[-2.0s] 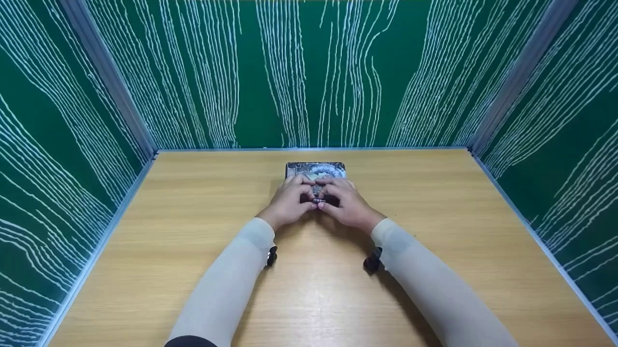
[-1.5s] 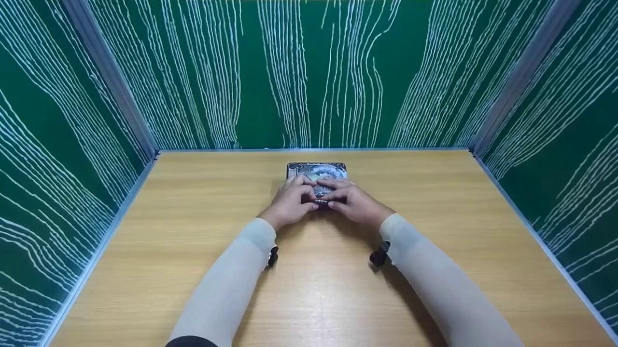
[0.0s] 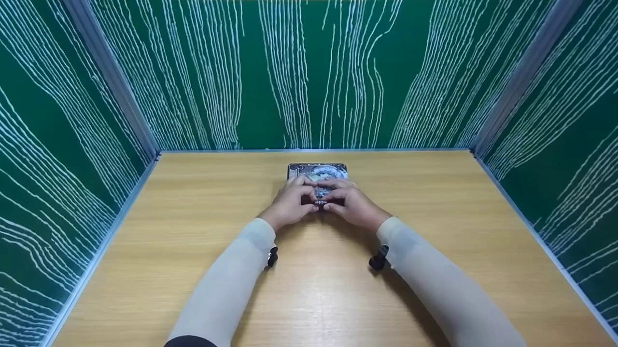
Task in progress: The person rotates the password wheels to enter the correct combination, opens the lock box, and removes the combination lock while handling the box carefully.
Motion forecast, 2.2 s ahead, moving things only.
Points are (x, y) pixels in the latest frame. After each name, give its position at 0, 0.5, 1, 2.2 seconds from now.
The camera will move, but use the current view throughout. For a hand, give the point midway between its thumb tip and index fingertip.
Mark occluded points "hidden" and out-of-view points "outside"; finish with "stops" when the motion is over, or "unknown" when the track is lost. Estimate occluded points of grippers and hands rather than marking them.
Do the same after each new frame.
small metal combination padlock: (321, 203) (320, 203) (320, 207) (321, 227)
left hand: (328, 204) (329, 205) (330, 205) (333, 232)
right hand: (334, 203) (334, 202) (336, 208) (336, 231)

